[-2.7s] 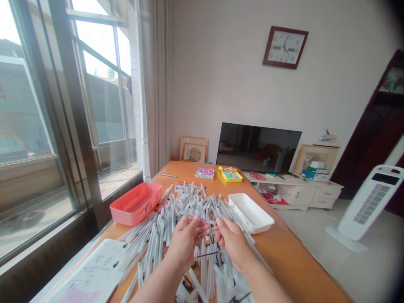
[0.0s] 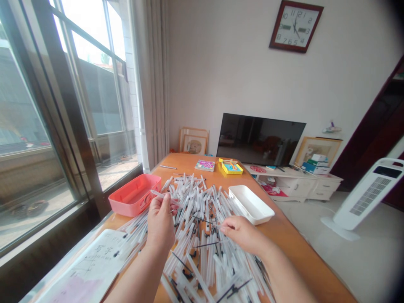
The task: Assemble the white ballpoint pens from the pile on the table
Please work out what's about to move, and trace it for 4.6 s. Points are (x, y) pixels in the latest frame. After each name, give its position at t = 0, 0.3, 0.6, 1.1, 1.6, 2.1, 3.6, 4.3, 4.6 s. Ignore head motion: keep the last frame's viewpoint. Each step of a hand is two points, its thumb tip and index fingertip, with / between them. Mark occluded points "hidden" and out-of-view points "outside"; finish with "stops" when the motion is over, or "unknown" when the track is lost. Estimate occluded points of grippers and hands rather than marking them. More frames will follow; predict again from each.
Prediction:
translucent white pen barrel: (164, 197) (181, 200) hidden hidden hidden hidden hidden hidden hidden
thin black pen refill: (207, 221) (215, 224) hidden hidden hidden hidden hidden hidden hidden
translucent white pen barrel: hidden hidden hidden hidden hidden (214, 208) (200, 214) (211, 214) (211, 220)
left hand: (172, 195)/(172, 200) (193, 206)/(191, 213) (195, 217)/(195, 217) (190, 228)/(198, 227) (189, 231)/(196, 225) (191, 219)/(194, 215) (192, 201)/(195, 204) (207, 214)/(207, 215) (221, 226)/(220, 231)
right hand: (223, 229)/(226, 237) (228, 230)/(232, 238) (230, 222)/(234, 231) (227, 221)/(223, 220) (208, 230)/(207, 228) (226, 214)/(224, 214) (205, 220)/(206, 236) (219, 209)/(214, 214) (216, 209)/(208, 211)

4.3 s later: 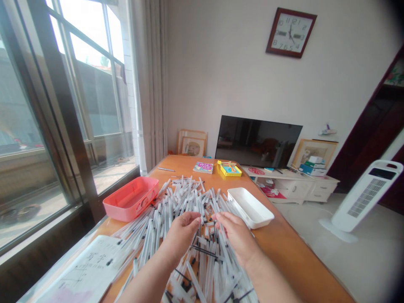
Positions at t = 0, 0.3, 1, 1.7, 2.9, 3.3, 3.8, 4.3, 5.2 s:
translucent white pen barrel: (210, 219) (210, 225) (193, 213) (193, 211) (192, 208) (189, 206) (185, 206) (183, 216) hidden
left hand: (206, 218)/(205, 220) (220, 231)/(219, 236) (201, 212)/(203, 213) (202, 212)/(204, 216) (201, 212)/(202, 220) (199, 211)/(200, 218) (196, 209)/(196, 213) (195, 216)/(192, 217) (190, 244)/(198, 244)
right hand: (217, 213)/(213, 219) (214, 214)/(207, 215) (211, 217)/(205, 231) (206, 219)/(205, 230) (207, 219)/(206, 231) (205, 227)/(208, 232) (210, 230)/(211, 237) (236, 226)/(235, 231) (225, 237)/(227, 238)

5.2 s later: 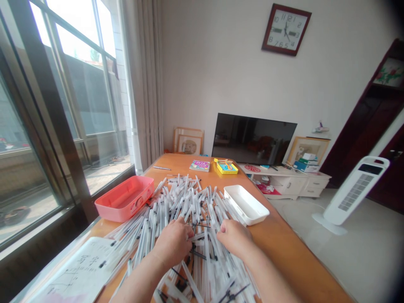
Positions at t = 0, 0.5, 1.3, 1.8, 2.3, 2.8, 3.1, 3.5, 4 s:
translucent white pen barrel: hidden (201, 222) (193, 218) (195, 217) (198, 216) (191, 210) stops
left hand: (186, 243)/(194, 242) (186, 208)/(189, 208) (187, 205)/(188, 208) (177, 202)/(178, 206) (202, 217)/(205, 221) (189, 209)/(190, 207) stops
right hand: (221, 234)/(223, 235) (214, 233)/(213, 236) (201, 228)/(206, 240) (204, 225)/(210, 237) (203, 222)/(203, 228) (212, 212)/(207, 228) (207, 216)/(207, 228) (206, 216)/(206, 228) (209, 214)/(206, 225)

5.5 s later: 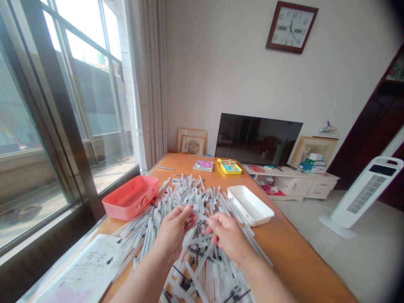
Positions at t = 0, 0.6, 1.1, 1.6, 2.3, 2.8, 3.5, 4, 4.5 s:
translucent white pen barrel: (193, 210) (168, 199) (188, 224) (166, 191) hidden hidden hidden hidden hidden
left hand: (192, 207)/(192, 210) (178, 201)/(176, 211) (197, 225)/(195, 226) (176, 194)/(177, 195) (177, 213)/(178, 210) (176, 223)/(173, 216) (172, 227)/(175, 222) (209, 232)/(209, 232) (219, 227)/(215, 240)
right hand: (211, 219)/(208, 227) (228, 228)/(227, 232) (235, 228)/(235, 231) (228, 230)/(233, 233) (224, 231)/(230, 235) (223, 230)/(230, 235) (225, 226)/(228, 232) (221, 208)/(215, 217) (221, 207)/(217, 216)

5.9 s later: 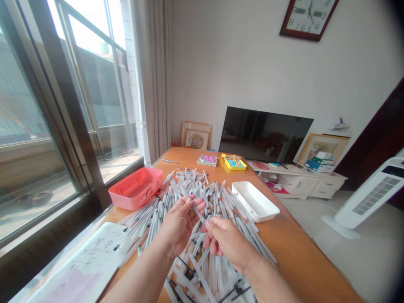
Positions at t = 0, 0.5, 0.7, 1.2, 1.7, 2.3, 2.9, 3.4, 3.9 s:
translucent white pen barrel: (198, 212) (195, 207) (194, 207) (194, 208) (196, 209) (194, 208) (174, 199) hidden hidden
left hand: (194, 200)/(194, 198) (198, 201)/(195, 208) (198, 202)/(195, 208) (199, 201)/(196, 207) (199, 202)/(197, 209) (196, 202)/(192, 209) (182, 194)/(181, 199) (208, 227)/(208, 225) (213, 250)/(216, 251)
right hand: (206, 220)/(202, 234) (210, 219)/(209, 229) (208, 221)/(210, 227) (210, 219)/(210, 230) (209, 224)/(212, 224) (213, 229)/(214, 224) (229, 225)/(231, 229) (252, 221)/(250, 224) (232, 227)/(235, 231)

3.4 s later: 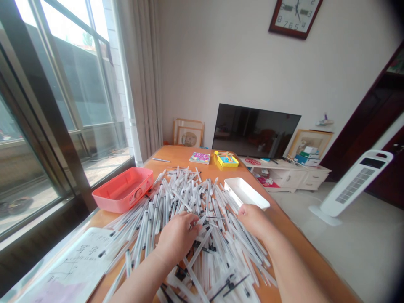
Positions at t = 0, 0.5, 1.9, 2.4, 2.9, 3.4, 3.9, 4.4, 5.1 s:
left hand: (199, 226)/(200, 224) (204, 249)/(207, 249) (176, 235)/(187, 230) (175, 222)/(181, 226) (174, 218)/(181, 220) (192, 231)/(204, 231) (200, 231)/(207, 233) (198, 234)/(207, 236) (200, 227)/(205, 227)
right hand: (243, 217)/(241, 220) (224, 224)/(226, 227) (209, 239)/(210, 238) (231, 213)/(232, 217) (250, 226)/(254, 228) (227, 229)/(229, 228) (217, 218)/(217, 221) (221, 223)/(224, 225) (218, 207)/(219, 213)

